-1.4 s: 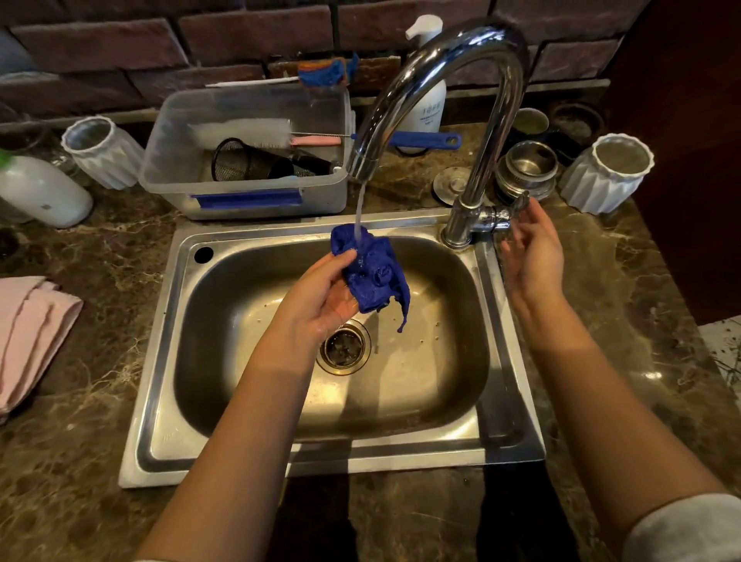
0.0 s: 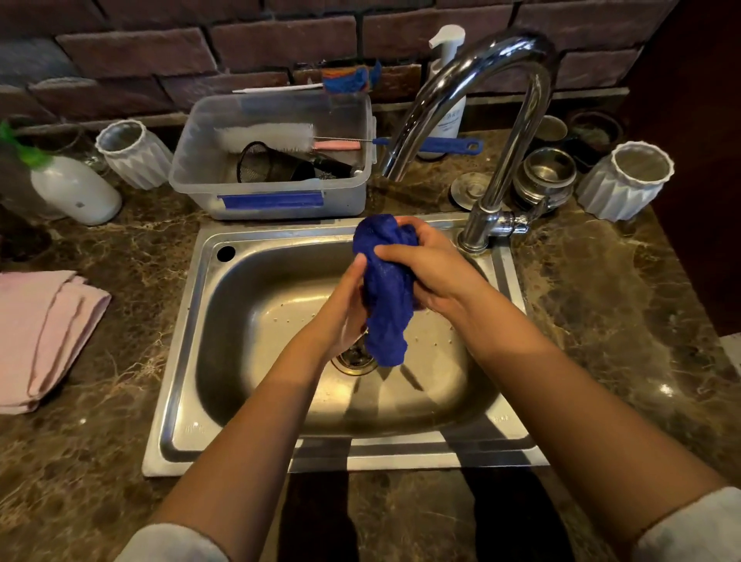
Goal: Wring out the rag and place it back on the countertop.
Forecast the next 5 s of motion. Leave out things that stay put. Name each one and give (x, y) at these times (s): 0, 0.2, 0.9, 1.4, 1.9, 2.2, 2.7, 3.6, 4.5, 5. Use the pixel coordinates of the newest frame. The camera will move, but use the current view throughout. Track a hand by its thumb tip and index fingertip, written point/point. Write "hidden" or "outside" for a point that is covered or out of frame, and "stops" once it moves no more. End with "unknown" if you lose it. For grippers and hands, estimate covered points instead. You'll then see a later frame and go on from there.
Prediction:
blue rag: (388, 290) (398, 287) (396, 299) (394, 318) (396, 317) (410, 329) (384, 320) (411, 332) (388, 302) (385, 309)
left hand: (383, 253)/(407, 261) (427, 297)/(430, 285) (395, 283)/(414, 315) (411, 279)/(437, 333) (380, 325)/(384, 301) (379, 323)/(402, 302) (405, 297)/(416, 332) (441, 352)/(439, 351) (376, 305)/(380, 281) (397, 302)/(384, 279)
right hand: (371, 253)/(382, 228) (379, 251)/(390, 225) (401, 258)/(401, 223) (401, 266)/(403, 260) (390, 346)/(402, 343) (402, 352)/(408, 356) (388, 336)/(388, 264) (421, 284)/(406, 276) (384, 324)/(389, 312) (362, 335)/(389, 343)

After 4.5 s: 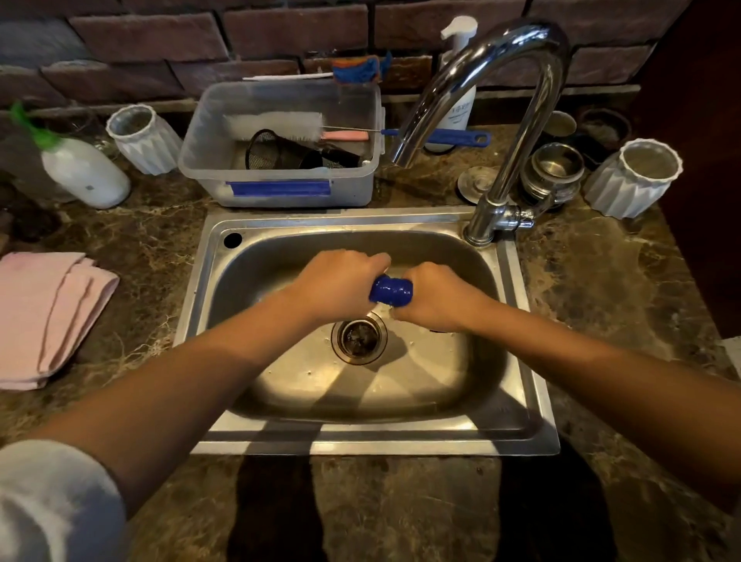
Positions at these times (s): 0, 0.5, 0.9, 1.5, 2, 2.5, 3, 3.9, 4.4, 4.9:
blue rag: (393, 291) (390, 297) (383, 293) (379, 290) (396, 312) (398, 343) (403, 348) (463, 382) (588, 325) (611, 325)
left hand: (381, 293)/(385, 270) (402, 290)/(390, 267) (401, 284)/(392, 266) (391, 271)/(376, 269) (401, 333)/(386, 333) (404, 350)/(395, 346) (394, 333)/(396, 335) (439, 356)/(440, 358) (440, 375)/(423, 357) (436, 377)/(419, 353)
right hand: (388, 312)/(393, 301) (367, 321)/(393, 328) (356, 313)/(383, 325) (362, 299)/(377, 315) (388, 308)/(424, 299) (396, 335)/(402, 331) (405, 326)/(421, 341) (471, 373)/(460, 345) (605, 339)/(597, 310) (613, 363)/(618, 327)

